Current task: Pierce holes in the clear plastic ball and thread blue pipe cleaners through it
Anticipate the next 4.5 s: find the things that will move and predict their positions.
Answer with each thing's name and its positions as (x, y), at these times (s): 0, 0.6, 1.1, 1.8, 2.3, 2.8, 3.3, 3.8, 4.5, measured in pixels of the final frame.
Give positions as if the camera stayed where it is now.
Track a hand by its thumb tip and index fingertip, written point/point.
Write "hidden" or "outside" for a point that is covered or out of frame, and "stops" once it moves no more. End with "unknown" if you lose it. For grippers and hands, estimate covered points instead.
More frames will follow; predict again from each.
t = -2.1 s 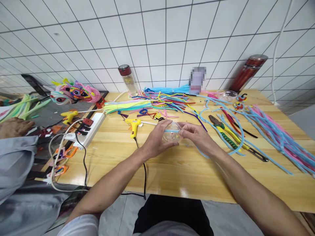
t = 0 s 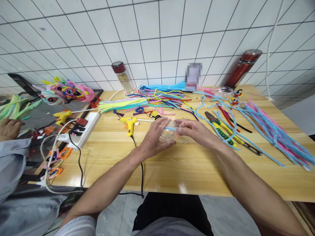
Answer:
long light blue pipe cleaner: (227, 140) (229, 139) (229, 138) (227, 139) (228, 139) (226, 140) (223, 141) (222, 140) (221, 136)
left hand: (174, 142)/(172, 119) (174, 145)/(169, 120) (173, 145)/(167, 118) (173, 145)/(166, 118) (173, 144)/(167, 118) (174, 143)/(161, 113) (180, 149)/(177, 123) (174, 140)/(171, 118) (172, 137)/(163, 115)

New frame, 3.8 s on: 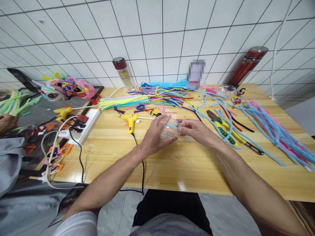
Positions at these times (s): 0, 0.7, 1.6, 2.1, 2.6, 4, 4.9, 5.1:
clear plastic ball: (170, 129) (169, 125) (167, 125) (167, 125) (169, 127) (166, 124) (170, 128) (169, 126)
long light blue pipe cleaner: (225, 138) (224, 135) (222, 134) (219, 135) (220, 136) (219, 127) stops
left hand: (176, 138)/(173, 116) (174, 135)/(165, 112) (169, 133)/(160, 111) (167, 132)/(158, 111) (175, 136)/(165, 110) (172, 132)/(165, 111) (175, 136)/(170, 114) (174, 133)/(168, 113)
right hand: (176, 129)/(182, 134) (177, 128)/(182, 133) (177, 127)/(178, 130) (176, 126)/(178, 131) (176, 127)/(180, 132) (181, 124)/(185, 130) (183, 118)/(182, 122) (185, 117)/(183, 119)

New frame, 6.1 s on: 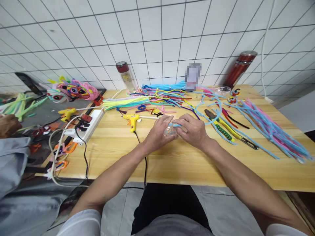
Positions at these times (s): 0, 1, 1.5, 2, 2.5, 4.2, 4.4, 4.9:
clear plastic ball: (170, 130) (170, 130) (172, 133) (171, 130) (170, 127) (168, 121) (170, 120) (172, 122)
long light blue pipe cleaner: (213, 121) (212, 125) (217, 119) (210, 121) (208, 127) (205, 131) (207, 131) (209, 130)
left hand: (176, 136)/(175, 117) (177, 135)/(175, 118) (179, 138)/(177, 118) (177, 134)/(174, 114) (177, 133)/(173, 115) (171, 127)/(160, 107) (170, 123)/(163, 108) (173, 127)/(167, 111)
right hand: (177, 125)/(172, 122) (174, 126)/(173, 124) (176, 125)/(175, 126) (175, 124)/(173, 125) (172, 123)/(176, 128) (172, 122)/(174, 116) (172, 123)/(175, 115) (173, 124)/(177, 115)

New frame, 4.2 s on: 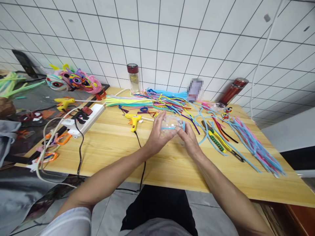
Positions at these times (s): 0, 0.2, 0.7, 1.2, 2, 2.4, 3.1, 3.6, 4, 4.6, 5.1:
clear plastic ball: (172, 125) (173, 125) (175, 127) (169, 122) (121, 136) (110, 146) (109, 144) (122, 128) (134, 127) (135, 131) (135, 130)
long light blue pipe cleaner: (203, 140) (204, 140) (206, 140) (206, 139) (207, 138) (193, 140) stops
yellow hot glue gun: (134, 119) (134, 119) (134, 119) (134, 119) (134, 119) (134, 119) (139, 114) (162, 129) (164, 132) (162, 134) (162, 134)
left hand: (176, 131)/(166, 112) (174, 128)/(168, 113) (176, 131)/(170, 117) (173, 125)/(167, 114) (117, 137)/(120, 125) (106, 148)/(107, 136) (107, 148)/(106, 138) (122, 130)/(119, 120) (133, 128)/(133, 119) (136, 132)/(135, 123) (136, 132)/(135, 123)

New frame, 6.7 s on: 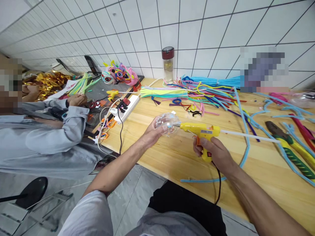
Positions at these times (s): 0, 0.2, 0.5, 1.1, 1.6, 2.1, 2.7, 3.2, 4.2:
clear plastic ball: (167, 124) (160, 119) (114, 123) (112, 143) (161, 130) (197, 121) (199, 128) (200, 130) (201, 130)
long light blue pipe cleaner: (248, 148) (248, 148) (248, 148) (248, 148) (248, 148) (275, 156) (278, 150) stops
yellow hot glue gun: (203, 132) (213, 124) (175, 111) (146, 113) stops
left hand: (168, 127)/(168, 116) (157, 120)/(157, 110) (105, 129)/(113, 112) (102, 150)/(112, 131) (160, 132)/(160, 119) (204, 124)/(198, 112) (203, 132)/(198, 120) (206, 134)/(199, 121) (206, 136)/(201, 121)
right hand: (199, 137)/(194, 145) (211, 128)/(199, 133) (171, 110)/(169, 120) (163, 147)/(163, 143) (196, 172)/(193, 172) (220, 148)/(214, 146) (221, 132)/(218, 134) (221, 136)/(216, 137) (218, 137)/(215, 138)

